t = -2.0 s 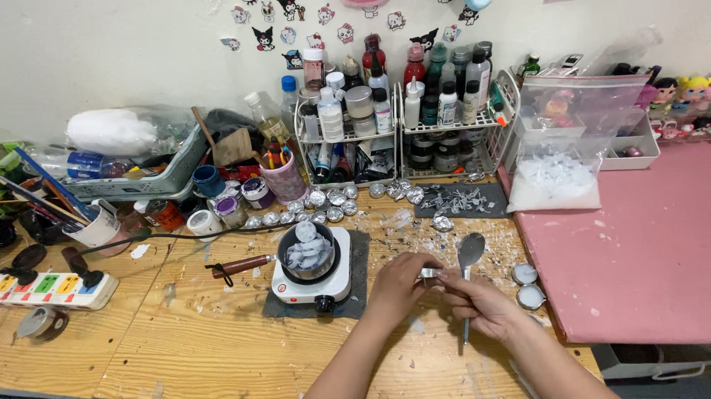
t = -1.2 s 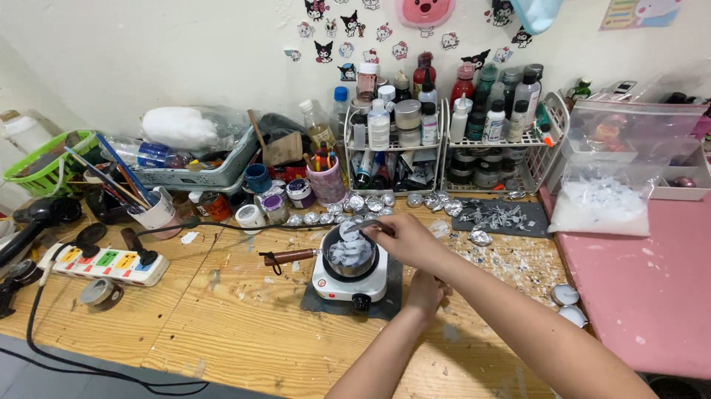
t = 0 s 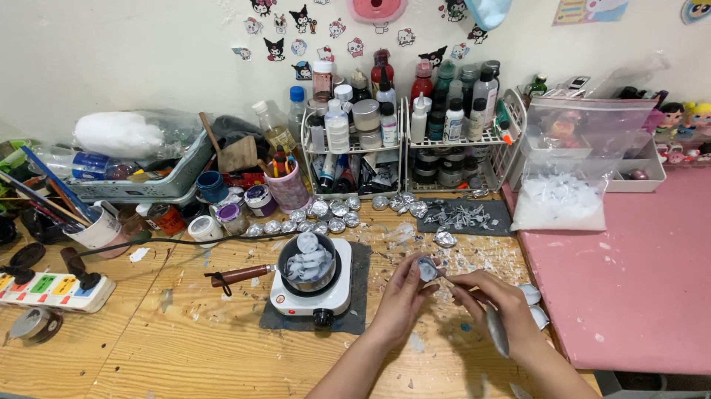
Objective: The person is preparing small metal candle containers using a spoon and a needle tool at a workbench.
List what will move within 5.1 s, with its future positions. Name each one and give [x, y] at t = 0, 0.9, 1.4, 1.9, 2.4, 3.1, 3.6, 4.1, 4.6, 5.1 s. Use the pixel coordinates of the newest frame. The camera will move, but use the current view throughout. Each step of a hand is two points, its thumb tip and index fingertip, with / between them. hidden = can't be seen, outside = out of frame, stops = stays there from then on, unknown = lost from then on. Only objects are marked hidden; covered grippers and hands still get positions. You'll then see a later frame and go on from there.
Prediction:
metal spoon: [484, 309] [470, 311] [493, 284] [494, 278] [498, 283] [483, 292] [486, 291] [469, 300] [478, 290] [488, 279]
left hand: [413, 265]/[427, 256] [417, 267]/[423, 249] [416, 266]/[427, 252] [413, 265]/[429, 256] [408, 260]/[426, 249] [409, 262]/[419, 242] [408, 257]/[426, 248] [421, 268]/[423, 247] [417, 268]/[423, 250] [411, 264]/[425, 254]
right hand: [459, 292]/[456, 275] [449, 295]/[441, 276] [466, 281]/[458, 280] [473, 270]/[460, 272] [474, 277]/[464, 275] [462, 281]/[450, 273] [470, 283]/[461, 281] [457, 289]/[455, 279] [460, 280]/[453, 277] [470, 271]/[462, 278]

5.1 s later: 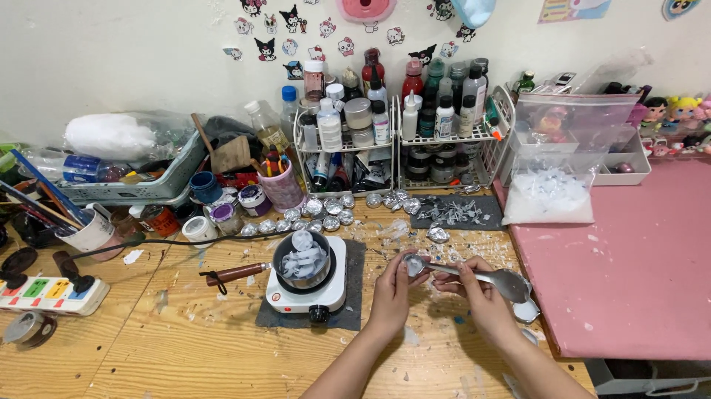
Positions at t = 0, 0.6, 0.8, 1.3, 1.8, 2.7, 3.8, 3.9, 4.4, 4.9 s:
metal spoon: [480, 276] [478, 276] [480, 278] [480, 277] [479, 278] [480, 310] [461, 328] [463, 320] [482, 283] [477, 295]
left hand: [403, 262]/[417, 252] [396, 258]/[417, 254] [396, 257]/[418, 255] [396, 256]/[416, 261] [395, 257]/[415, 264] [406, 273]/[416, 250] [417, 285]/[415, 257] [412, 283]/[421, 258] [401, 281]/[419, 263] [395, 262]/[417, 273]
right hand: [462, 268]/[455, 276] [465, 267]/[456, 275] [466, 267]/[457, 275] [466, 269]/[459, 275] [464, 271]/[458, 278] [454, 292]/[449, 282] [437, 309]/[436, 295] [441, 302]/[440, 291] [471, 272]/[463, 281] [454, 282]/[444, 287]

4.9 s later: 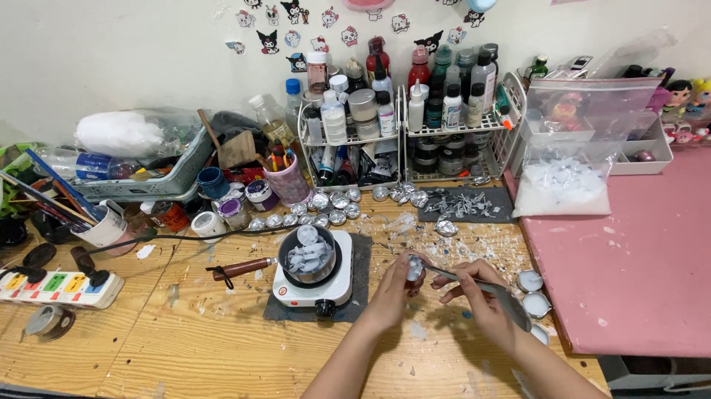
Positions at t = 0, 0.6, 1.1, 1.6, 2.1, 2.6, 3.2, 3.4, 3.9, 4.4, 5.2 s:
metal spoon: [485, 287] [482, 278] [487, 267] [501, 267] [493, 269] [481, 271] [415, 235] [337, 235] [468, 247] [468, 263] [473, 265]
small metal tealight cup with grey wax: [414, 268] [405, 269] [407, 265] [407, 267] [410, 274] [413, 277] [410, 273] [412, 269] [415, 257] [429, 266] [437, 267]
left hand: [401, 254]/[425, 265] [394, 251]/[433, 263] [395, 253]/[416, 270] [396, 255]/[417, 261] [431, 267]/[432, 265] [436, 275]/[435, 264] [429, 268]/[413, 244] [424, 274]/[420, 258] [400, 249]/[415, 238] [419, 257]/[421, 257] [425, 262]/[431, 255]
right hand: [462, 275]/[451, 280] [468, 269]/[459, 277] [478, 262]/[460, 265] [488, 258]/[476, 265] [477, 261]/[468, 268] [475, 260]/[462, 270] [392, 250]/[392, 235] [330, 251]/[327, 234] [448, 246]/[451, 245] [441, 267]/[436, 257] [449, 264]/[442, 257]

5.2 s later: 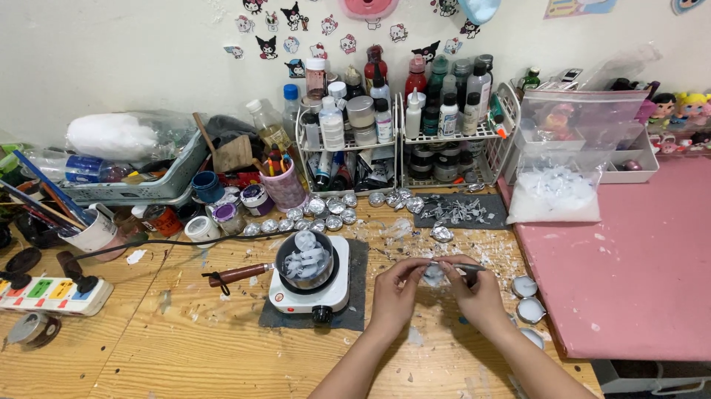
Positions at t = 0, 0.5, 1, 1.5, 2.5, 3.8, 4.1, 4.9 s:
metal spoon: [470, 274] [458, 279] [470, 275] [475, 279] [504, 266] [474, 273] [472, 271] [479, 274]
small metal tealight cup with grey wax: [433, 275] [430, 276] [429, 274] [432, 269] [420, 260] [409, 284] [407, 280] [406, 278]
left hand: [422, 270]/[428, 263] [421, 269]/[420, 261] [421, 267]/[423, 261] [423, 270]/[429, 256] [417, 263]/[416, 247] [397, 266]/[421, 281] [395, 264]/[419, 276] [386, 258]/[419, 277]
right hand: [446, 272]/[439, 265] [444, 279]/[436, 262] [441, 273]/[436, 264] [448, 269]/[443, 264] [510, 245]/[481, 253] [455, 274]/[447, 279] [459, 265]/[449, 273] [464, 268]/[451, 271]

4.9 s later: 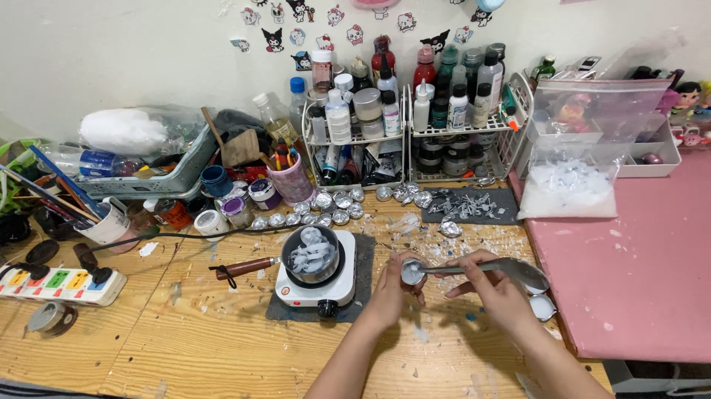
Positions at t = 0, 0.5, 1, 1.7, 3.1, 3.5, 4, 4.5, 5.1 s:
metal spoon: [487, 267] [478, 269] [469, 281] [486, 271] [494, 265] [486, 283] [484, 276] [470, 273] [485, 274]
left hand: [392, 251]/[426, 270] [395, 257]/[430, 274] [392, 264]/[422, 272] [396, 252]/[430, 273] [412, 262]/[433, 281] [410, 259]/[421, 278] [400, 252]/[413, 279] [402, 256]/[418, 285] [411, 255]/[428, 251]
right hand: [471, 261]/[459, 264] [463, 263]/[448, 272] [460, 275]/[448, 282] [466, 265]/[456, 277] [475, 260]/[467, 275] [468, 271]/[456, 278] [469, 265]/[458, 273] [466, 266]/[446, 271] [475, 262]/[461, 265]

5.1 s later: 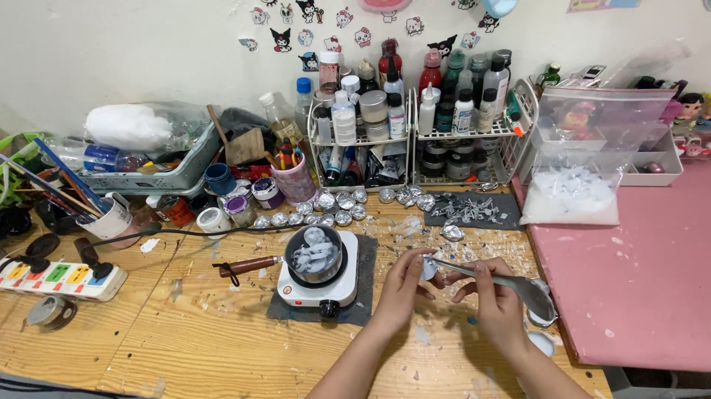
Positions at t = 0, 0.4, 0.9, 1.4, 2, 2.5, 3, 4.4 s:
metal spoon: [492, 278] [509, 272] [463, 272] [473, 275] [477, 273] [483, 268] [486, 279] [477, 295]
small metal tealight cup with grey wax: [428, 267] [431, 265] [439, 276] [441, 274] [445, 268] [427, 261] [414, 265] [415, 269]
left hand: [418, 258]/[434, 254] [426, 260]/[436, 253] [436, 271]/[437, 263] [434, 269]/[435, 259] [438, 271]/[442, 261] [409, 252]/[433, 248] [398, 249]/[429, 257] [399, 256]/[426, 267]
right hand: [482, 266]/[468, 269] [499, 258]/[482, 262] [451, 277]/[446, 267] [453, 271]/[448, 272] [459, 269]/[455, 270] [475, 266]/[466, 280] [481, 272]/[473, 263] [450, 285]/[448, 275]

